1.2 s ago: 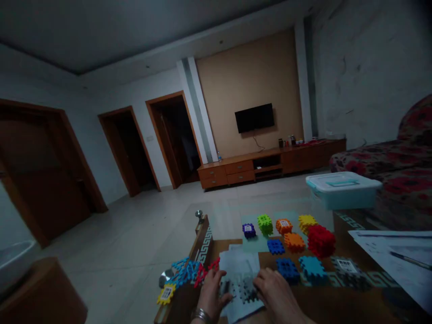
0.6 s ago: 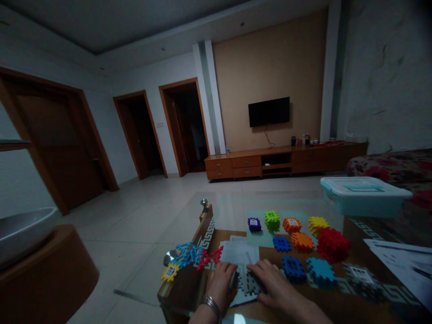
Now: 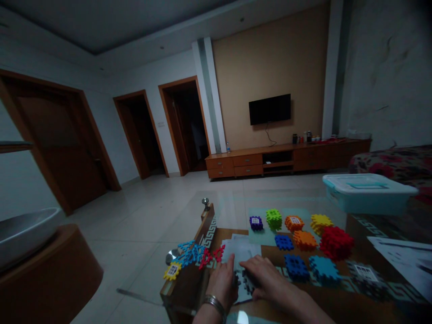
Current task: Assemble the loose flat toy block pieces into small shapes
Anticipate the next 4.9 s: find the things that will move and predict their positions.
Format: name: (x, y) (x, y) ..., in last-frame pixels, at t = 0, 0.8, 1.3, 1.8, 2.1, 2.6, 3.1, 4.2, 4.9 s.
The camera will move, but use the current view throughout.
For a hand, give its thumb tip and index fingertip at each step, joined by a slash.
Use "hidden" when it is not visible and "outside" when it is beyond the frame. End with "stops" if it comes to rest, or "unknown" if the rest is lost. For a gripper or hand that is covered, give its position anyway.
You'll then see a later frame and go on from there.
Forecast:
gray flat block pieces: (244, 284) (261, 277) (257, 278) (256, 280) (258, 253) (267, 238) (262, 239) stops
light blue triangular block pieces: (189, 255) (189, 255) (189, 255) (189, 255) (189, 255) (189, 255) (185, 254) (217, 248) (238, 268)
red triangular block pieces: (212, 257) (212, 257) (212, 257) (212, 257) (212, 257) (212, 257) (212, 257) (237, 239) (239, 237)
left hand: (231, 292)/(231, 255) (260, 302)/(253, 257) (256, 301)/(253, 258) (253, 299)/(255, 264) (258, 269)/(258, 243) (268, 252)/(267, 228) (207, 258)/(209, 242) (213, 269)/(216, 254) (221, 281)/(236, 263)
right hand: (257, 301)/(239, 267) (272, 284)/(257, 258) (276, 293)/(263, 282) (271, 293)/(258, 282) (275, 269)/(262, 263) (268, 279)/(255, 270) (243, 287)/(229, 286) (235, 254)/(225, 242) (262, 298)/(247, 281)

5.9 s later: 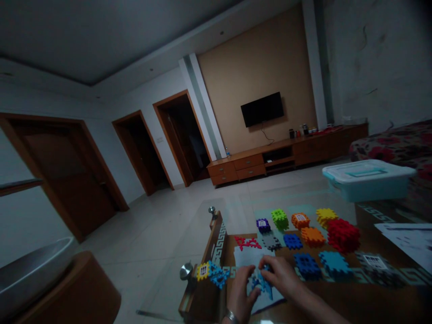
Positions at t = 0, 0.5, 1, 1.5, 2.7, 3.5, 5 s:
light blue triangular block pieces: (261, 282) (254, 288) (252, 290) (254, 288) (253, 290) (255, 287) (268, 273)
yellow square block with white center: (203, 270) (203, 270) (203, 270) (205, 268) hidden (232, 266) (223, 273)
left hand: (254, 292)/(253, 269) (226, 283)/(228, 274) (247, 274)/(243, 271) (223, 280)/(222, 270) unknown
right hand: (264, 273)/(259, 272) (258, 281)/(255, 277) (258, 280)/(239, 271) (261, 287)/(255, 283) (268, 298)/(256, 285) (268, 285)/(257, 272) (282, 268)/(269, 262)

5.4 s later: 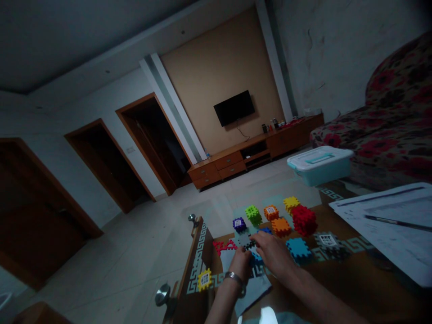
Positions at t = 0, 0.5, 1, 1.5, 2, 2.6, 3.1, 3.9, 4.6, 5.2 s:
red triangular block pieces: (225, 246) (225, 246) (227, 257) (223, 294) (230, 308) (236, 311) (251, 290) (251, 284) hidden hidden
yellow square block with white center: (205, 280) (205, 280) (205, 280) (205, 280) (205, 280) (205, 280) (205, 280) (218, 293) (229, 259) hidden
left hand: (248, 267)/(254, 265) (233, 257)/(239, 249) (218, 272)/(225, 260) (214, 304)/(225, 283) (220, 315)/(228, 298) (234, 318)/(239, 297) (222, 312)/(229, 283) (214, 306)/(220, 287) (226, 267)/(231, 261) (247, 251)/(250, 233)
right hand: (261, 249)/(249, 242) (259, 250)/(248, 248) (244, 272)/(234, 272) (236, 290)/(228, 289) (249, 304)/(244, 301) (246, 313)/(237, 306) (262, 279)/(257, 285) (262, 277)/(257, 281) (255, 286)/(246, 290) (242, 282)/(238, 286)

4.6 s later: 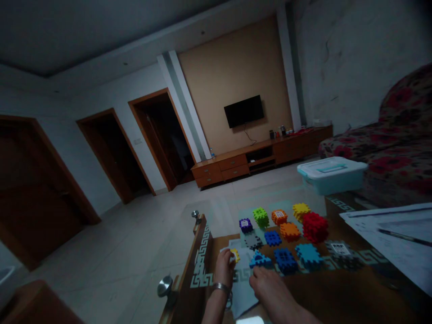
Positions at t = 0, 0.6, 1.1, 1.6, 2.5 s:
left hand: (230, 265)/(235, 259) (252, 251)/(256, 234) unknown
right hand: (262, 285)/(252, 288) (248, 281)/(243, 284) unknown

